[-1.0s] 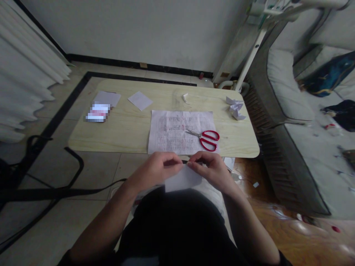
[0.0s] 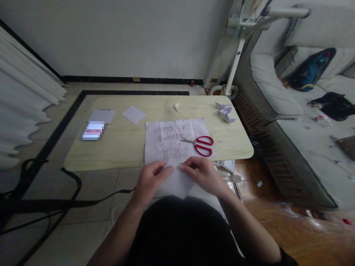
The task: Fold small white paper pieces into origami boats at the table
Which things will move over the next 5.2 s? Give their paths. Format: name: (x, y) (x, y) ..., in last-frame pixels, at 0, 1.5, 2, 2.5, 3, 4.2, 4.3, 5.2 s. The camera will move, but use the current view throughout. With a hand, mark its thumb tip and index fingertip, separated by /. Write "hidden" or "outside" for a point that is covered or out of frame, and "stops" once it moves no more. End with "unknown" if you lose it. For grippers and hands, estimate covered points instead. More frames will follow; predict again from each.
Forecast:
small white paper square: (176, 182) (171, 160) (173, 162) (172, 164) (174, 165) (171, 163) stops
left hand: (173, 167)/(171, 171) (170, 154)/(169, 155) (173, 155)/(172, 156) (171, 154)/(170, 154) (173, 155)/(172, 157) (173, 154)/(172, 153) stops
right hand: (181, 166)/(183, 171) (181, 154)/(183, 157) (183, 155)/(188, 160) (182, 157)/(184, 161) (183, 154)/(187, 161) (183, 158)/(185, 163) stops

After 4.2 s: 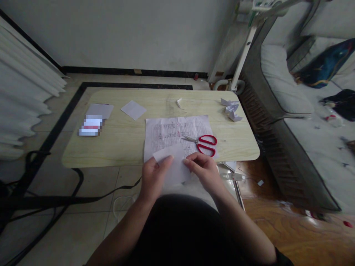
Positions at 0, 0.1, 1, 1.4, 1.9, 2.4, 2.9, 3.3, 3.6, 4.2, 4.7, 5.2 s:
right hand: (184, 160)/(187, 165) (183, 160)/(187, 165) (184, 161)/(187, 167) (183, 161)/(186, 167) (183, 165)/(186, 170) (187, 163)/(188, 172) (185, 165)/(187, 170) (188, 163)/(189, 172) (188, 168)/(189, 173) (189, 168)/(190, 174) (187, 169)/(191, 175) (187, 156)/(187, 165)

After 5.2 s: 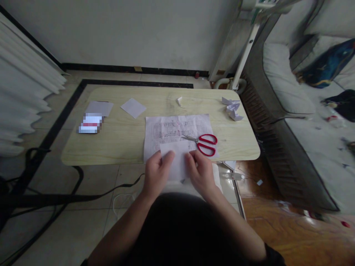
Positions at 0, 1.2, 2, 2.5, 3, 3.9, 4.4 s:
small white paper square: (174, 161) (174, 156) (163, 148) (166, 148) (164, 146) (169, 149) (170, 151)
red-handled scissors: (201, 142) (201, 142) (200, 142) (199, 141) (208, 137) (195, 149) (194, 149)
left hand: (174, 152)/(174, 156) (169, 149)/(170, 157) (161, 144)/(162, 143) (167, 144)/(165, 141) (163, 143)/(164, 139) (169, 147)/(168, 137) unknown
right hand: (187, 155)/(187, 164) (186, 154)/(188, 159) (203, 141)/(203, 139) (201, 145)/(201, 140) (205, 144)/(208, 135) (193, 155)/(194, 145) (193, 156)/(193, 146)

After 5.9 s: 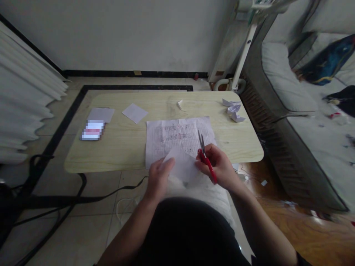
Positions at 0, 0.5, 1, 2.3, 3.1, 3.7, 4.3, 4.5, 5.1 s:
small white paper square: (181, 164) (186, 160) (191, 153) (171, 146) (167, 155) (166, 154) (166, 152) (167, 152) (172, 153)
red-handled scissors: (206, 157) (208, 154) (209, 151) (191, 168) (189, 174) (187, 173) (187, 172) (186, 171) (195, 166)
left hand: (173, 158)/(176, 162) (180, 157)/(179, 159) (186, 159)/(187, 163) (156, 133)/(177, 128) (146, 137)/(162, 148) (146, 132)/(163, 146) (153, 133)/(162, 144) (149, 130)/(163, 144) unknown
right hand: (196, 164)/(202, 158) (204, 159)/(207, 152) (197, 157)/(206, 155) (191, 177)/(191, 168) (191, 180)/(190, 172) (188, 179)/(189, 170) (187, 180)/(188, 171) (187, 178)/(188, 170) (187, 171)/(194, 161)

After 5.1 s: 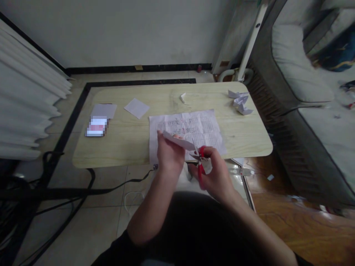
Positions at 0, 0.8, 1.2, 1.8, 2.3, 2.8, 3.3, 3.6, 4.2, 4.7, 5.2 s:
small white paper square: (176, 147) (183, 149) (191, 165) (191, 167) (191, 165) (190, 166) (189, 167) (189, 166) (187, 172) stops
red-handled scissors: (200, 161) (208, 157) (215, 155) (212, 162) (211, 161) (211, 162) (210, 163) (210, 163) (209, 164) (208, 169) (209, 170)
right hand: (192, 166)/(199, 156) (193, 160)/(201, 153) (205, 165)/(209, 158) (212, 175)/(211, 161) (215, 168)/(211, 159) (214, 168)/(210, 160) (213, 169)/(210, 162) (213, 170)/(210, 164) (208, 175)/(212, 171) (204, 179)/(208, 175) (204, 178)/(207, 177)

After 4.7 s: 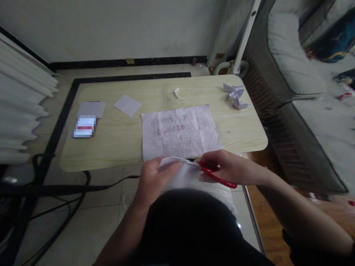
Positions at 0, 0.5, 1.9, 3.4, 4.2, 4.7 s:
small white paper square: (180, 173) (179, 173) (177, 166) (182, 169) (173, 156) (176, 158)
red-handled scissors: (203, 168) (203, 169) (202, 163) (203, 150) stops
left hand: (180, 162)/(180, 165) (179, 162)/(180, 164) (179, 157)/(179, 159) (180, 157)/(178, 153) (182, 156)/(178, 153) (183, 157)/(180, 154)
right hand: (199, 178)/(203, 173) (199, 177)/(203, 176) (198, 172)/(201, 168) (192, 160)/(197, 154) (189, 156)/(197, 151) (187, 157)/(196, 152)

